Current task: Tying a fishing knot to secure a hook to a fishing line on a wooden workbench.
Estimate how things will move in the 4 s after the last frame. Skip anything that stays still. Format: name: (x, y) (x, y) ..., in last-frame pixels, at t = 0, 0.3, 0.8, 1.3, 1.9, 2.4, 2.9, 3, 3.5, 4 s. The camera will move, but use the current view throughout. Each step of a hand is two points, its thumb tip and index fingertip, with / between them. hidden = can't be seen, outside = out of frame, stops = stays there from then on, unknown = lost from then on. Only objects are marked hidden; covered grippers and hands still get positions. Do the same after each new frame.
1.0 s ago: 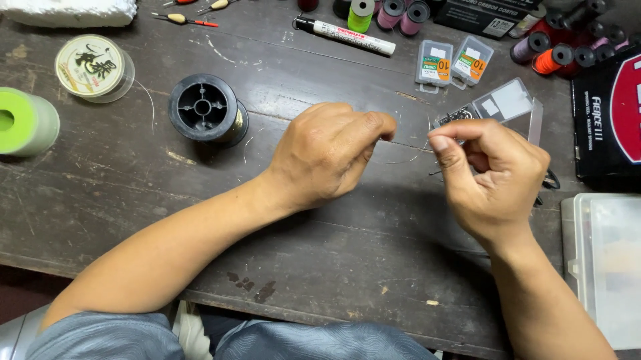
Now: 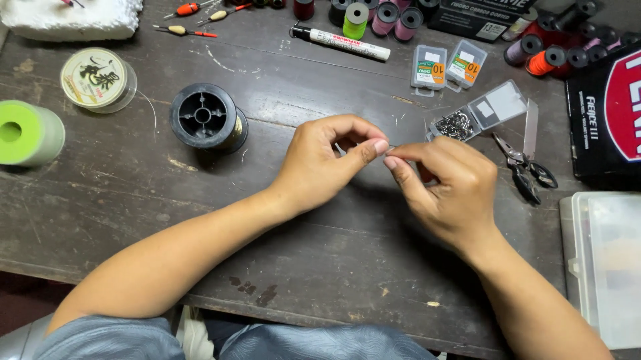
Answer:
thin clear fishing line: (390, 149) (397, 147) (404, 151) (406, 153) (393, 148) (401, 162) (401, 166) (400, 166) (399, 166) (395, 174)
small black fishing hook: hidden hidden (423, 178) (392, 188) (378, 182) stops
left hand: (383, 144)/(384, 146) (386, 151)/(390, 146) (371, 162)/(374, 158) (369, 161)/(366, 166) (362, 154)/(360, 161) (371, 165)/(371, 169) (369, 158)/(370, 163) (369, 157)/(369, 162) (374, 164)/(376, 166) (382, 178)/(385, 182)
right hand: (392, 155)/(392, 159) (408, 142)/(405, 130) (439, 126)/(435, 128) (569, 127)/(550, 146) (457, 159)/(414, 144) (435, 152)/(462, 83) (542, 170)/(512, 69) (533, 176)/(508, 76) (462, 247)/(469, 149) (395, 253)/(413, 191)

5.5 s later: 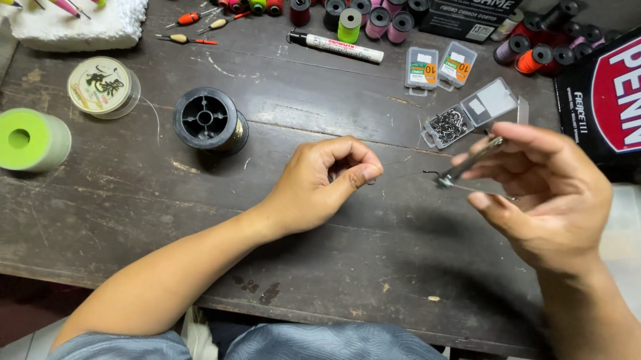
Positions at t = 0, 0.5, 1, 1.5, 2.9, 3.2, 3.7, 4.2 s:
metal nail clipper: (471, 170) (436, 169) (429, 170) (428, 170) (500, 219) (512, 210) stops
thin clear fishing line: (397, 163) (391, 172) (389, 170) (392, 163) (390, 146) (390, 148) (388, 147) (421, 185)
left hand: (374, 170)/(373, 175) (379, 177)/(379, 182) (381, 180)/(378, 184) (382, 179)/(380, 184) (361, 146)/(360, 150) (364, 150)/(365, 152) (350, 139)/(355, 139) (378, 181)/(377, 185)
right hand: (467, 198)/(501, 131) (441, 200)/(475, 141) (435, 198)/(473, 145) (436, 194)/(476, 153) (470, 208)/(468, 197) (367, 209)/(362, 157) (417, 189)/(406, 196) (512, 222)/(510, 219)

